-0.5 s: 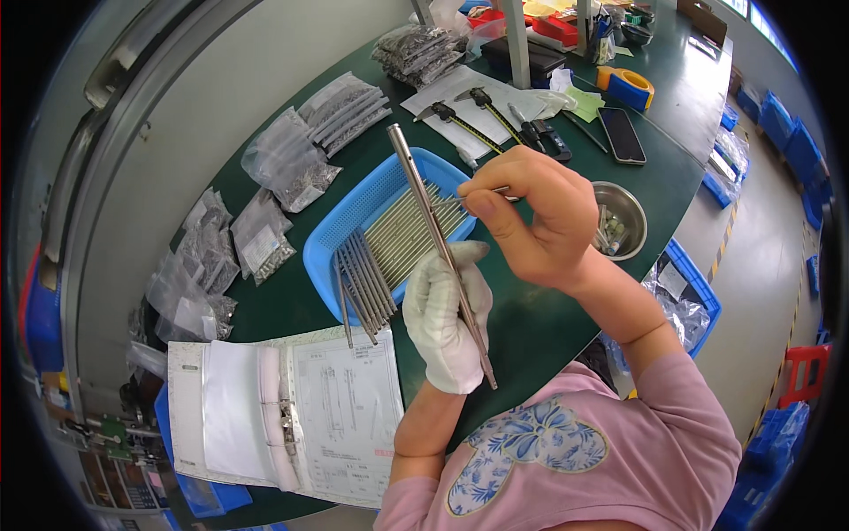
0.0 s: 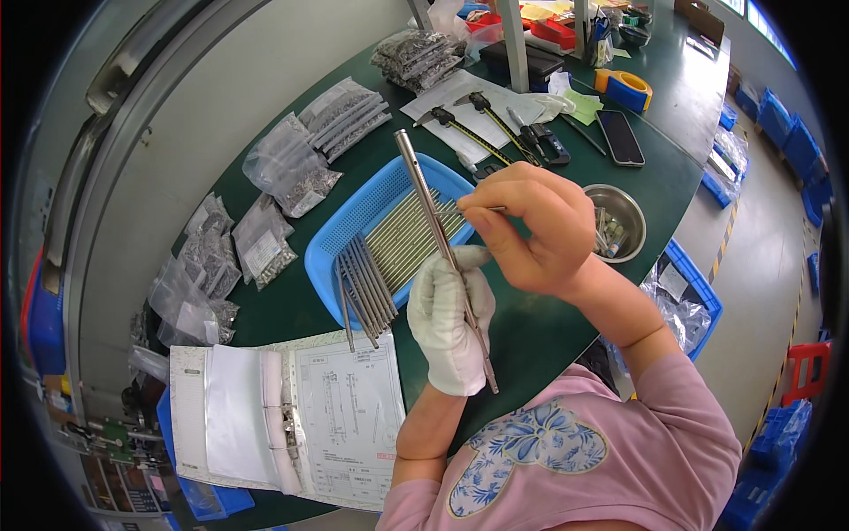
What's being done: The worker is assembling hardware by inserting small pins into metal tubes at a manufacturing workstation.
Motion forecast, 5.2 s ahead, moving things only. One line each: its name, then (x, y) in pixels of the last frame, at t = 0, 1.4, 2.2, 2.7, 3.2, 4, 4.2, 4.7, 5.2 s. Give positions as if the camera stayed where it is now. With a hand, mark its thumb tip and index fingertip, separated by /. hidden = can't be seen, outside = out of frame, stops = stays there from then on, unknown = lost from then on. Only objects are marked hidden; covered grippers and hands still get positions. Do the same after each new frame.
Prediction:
long steel shaft: (448, 259) hidden (463, 261) (494, 278) (507, 293) (493, 273) stops
small thin metal pin: (463, 211) (483, 167) (476, 172) (547, 181) (548, 197) (528, 208) (524, 211) (514, 219) (505, 227)
right hand: (474, 207)/(478, 206) (496, 165)/(500, 158) (492, 177)/(500, 171) (558, 183)/(577, 200) (561, 189)/(583, 211) unknown

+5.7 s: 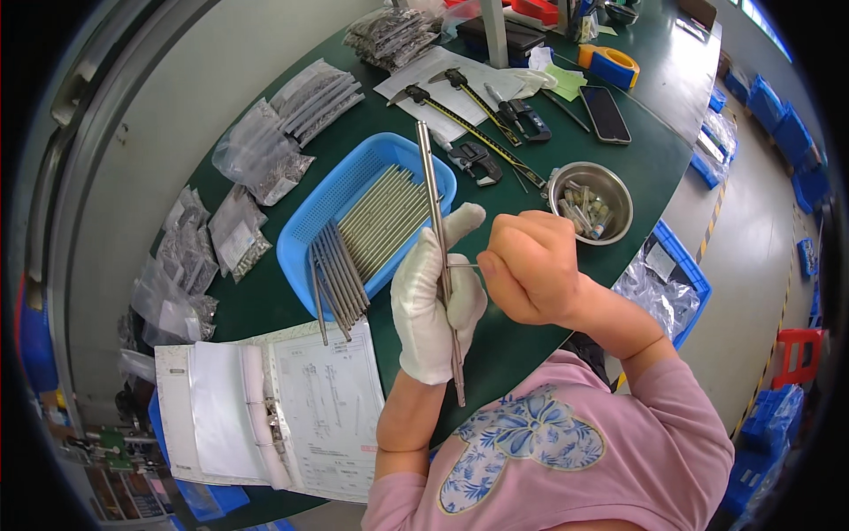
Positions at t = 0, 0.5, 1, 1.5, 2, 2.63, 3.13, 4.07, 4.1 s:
long steel shaft: (443, 262) (444, 259) (422, 259) (417, 260) (403, 266) (405, 265) (411, 257) (368, 242) (368, 242)
small thin metal pin: (467, 265) (464, 261) (457, 309) (449, 305) (458, 336) (454, 335) (477, 256) hidden hidden
left hand: (421, 235)/(478, 217) (420, 230)/(472, 221) (400, 226)/(447, 215) (393, 222)/(435, 204) (372, 221)/(412, 201) (370, 219)/(408, 200) (393, 204)/(413, 199) (352, 270)/(347, 281) (348, 272)/(345, 281)
right hand: (484, 257)/(507, 263) (470, 257)/(504, 263) (471, 298)/(495, 299) (459, 298)/(486, 299) (465, 325)/(491, 326) (468, 324)/(487, 326) (480, 250)/(501, 257) (468, 251)/(483, 249) (467, 253)/(482, 251)

